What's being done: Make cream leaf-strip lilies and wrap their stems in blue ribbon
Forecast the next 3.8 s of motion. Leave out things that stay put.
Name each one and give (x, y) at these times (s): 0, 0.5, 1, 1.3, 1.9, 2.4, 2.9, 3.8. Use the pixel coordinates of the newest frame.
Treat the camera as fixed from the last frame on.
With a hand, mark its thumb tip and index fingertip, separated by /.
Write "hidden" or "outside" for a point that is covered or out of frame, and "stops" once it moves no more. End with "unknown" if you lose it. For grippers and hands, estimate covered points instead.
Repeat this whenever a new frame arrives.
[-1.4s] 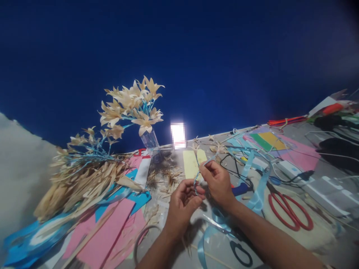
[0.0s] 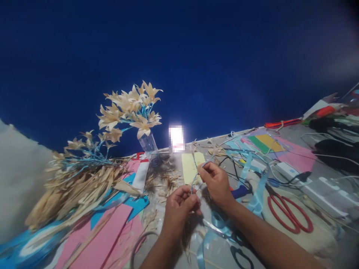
cream lily sprig with forked blue stem: (196, 175) (196, 177) (192, 180) (189, 182) (182, 183) (186, 183) (191, 183) (177, 189)
left hand: (198, 195)/(196, 196) (194, 203)/(196, 205) (191, 191)/(191, 190) (188, 191)/(192, 198) (185, 192)/(188, 192) (190, 195)/(191, 201) (196, 197)/(195, 195) (183, 197)/(179, 190)
right hand: (197, 169)/(200, 177) (197, 171)/(199, 177) (192, 180)/(194, 187) (192, 187)/(189, 184) (191, 175)/(196, 189) (186, 195)/(188, 193) (191, 188)/(192, 190) (179, 206)/(182, 205)

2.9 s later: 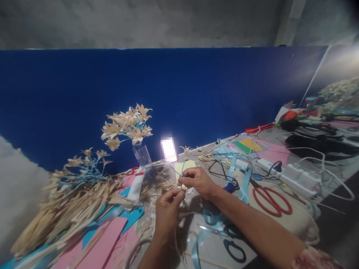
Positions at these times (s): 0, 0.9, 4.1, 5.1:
cream lily sprig with forked blue stem: (179, 179) (167, 185) (157, 190) (165, 199)
single cream lily with short stem: hidden hidden (212, 118) (175, 175)
left hand: (185, 191)/(185, 192) (171, 188)/(170, 187) (160, 192)/(159, 198) (169, 199)/(169, 200)
right hand: (177, 180)/(180, 185) (170, 200)/(172, 200) (206, 120)/(206, 125) (168, 183)/(175, 185)

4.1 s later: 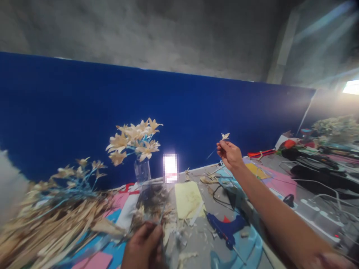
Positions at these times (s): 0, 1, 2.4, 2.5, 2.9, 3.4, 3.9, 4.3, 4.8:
cream lily sprig with forked blue stem: (161, 218) (170, 231) (169, 236) (168, 233) (170, 231) stops
single cream lily with short stem: (224, 139) (186, 201) (184, 206) (189, 200) (213, 194) (200, 216) (194, 215) (192, 210) (191, 207)
left hand: (165, 221)/(162, 228) (175, 233)/(173, 234) (171, 230)/(176, 258) (170, 228)/(176, 247) (172, 233)/(170, 233) (172, 234)/(167, 227) (174, 235)/(172, 223) (176, 233)/(173, 225) (175, 234)/(173, 229)
right hand: (218, 140)/(216, 146) (179, 211)/(185, 214) (173, 231)/(177, 236) (179, 220)/(183, 226) (196, 197)/(197, 199) (177, 220)/(179, 225) (174, 222)/(178, 228) (174, 223)/(180, 222) (178, 225)/(180, 222)

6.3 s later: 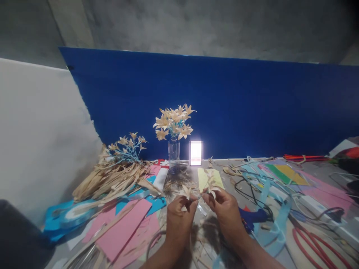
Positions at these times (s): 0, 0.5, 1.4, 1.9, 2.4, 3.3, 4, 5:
cream lily sprig with forked blue stem: (194, 197) (195, 199) (189, 195) (191, 197) (190, 192) (186, 191) (191, 194) (192, 194)
single cream lily with short stem: (211, 188) (213, 190) (200, 190) (214, 189) (214, 196) (205, 187) (215, 192) (213, 187)
left hand: (196, 201)/(197, 203) (202, 204)/(201, 204) (197, 197)/(194, 199) (197, 197)/(193, 196) (194, 193)/(190, 191) (192, 191)/(187, 189) (196, 194)/(191, 197) (194, 195)/(192, 197)
right hand: (201, 195)/(206, 199) (209, 195)/(204, 196) (195, 192)/(194, 197) (199, 186)/(200, 190) (194, 191)/(196, 188) (193, 199)/(191, 197) (195, 188)/(196, 194) (199, 188)/(200, 189)

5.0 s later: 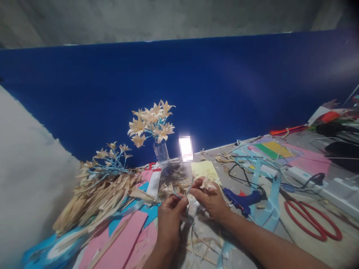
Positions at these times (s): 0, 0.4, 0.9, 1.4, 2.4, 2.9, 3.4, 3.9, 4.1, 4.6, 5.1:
cream lily sprig with forked blue stem: (185, 197) (186, 197) (187, 198) (187, 198) (182, 200) (182, 194) (188, 197) (180, 190) (180, 191) (175, 195) (174, 194)
single cream lily with short stem: (205, 185) (206, 185) (206, 186) (205, 184) (203, 181) (200, 188) (196, 178) (196, 183) (193, 161) (222, 157) (220, 165)
left hand: (187, 197)/(185, 199) (189, 197)/(187, 199) (190, 199)/(189, 200) (190, 198)/(190, 197) (181, 194)/(183, 202) (183, 199)/(185, 205) (189, 207)/(193, 214) (178, 197)/(180, 202) (178, 198)/(181, 201) (178, 195)/(177, 200) (175, 185)/(169, 187)
right hand: (190, 190)/(193, 189) (191, 190)/(194, 193) (191, 190)/(195, 194) (190, 190)/(194, 194) (192, 189)/(194, 189) (194, 191)/(198, 199) (193, 193)/(196, 188) (186, 190)/(187, 193) (189, 170)/(193, 173) (215, 165)/(218, 167) (214, 176)/(216, 179)

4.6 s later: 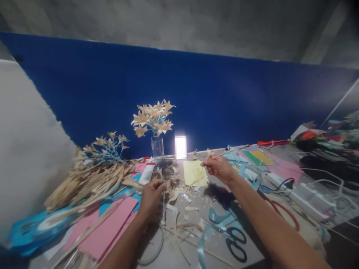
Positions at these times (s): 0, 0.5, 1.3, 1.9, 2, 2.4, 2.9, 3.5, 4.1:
single cream lily with short stem: (209, 155) (208, 163) (196, 178) (198, 175) (198, 177) (200, 174) (201, 174) (207, 170) (186, 177)
left hand: (168, 186)/(166, 191) (166, 178)/(160, 179) (191, 191)/(192, 199) (192, 190)/(192, 200) (194, 193)/(195, 202) (194, 187)/(196, 197) (190, 191)/(193, 198) (193, 187)/(194, 197) (182, 195)/(183, 202)
right hand: (203, 161)/(206, 164) (202, 172)/(203, 176) (191, 181)/(194, 187) (190, 186)/(193, 192) (190, 187)/(194, 193) (192, 183)/(195, 189) (193, 181)/(193, 187) (195, 177)/(198, 185) (183, 187)/(184, 194)

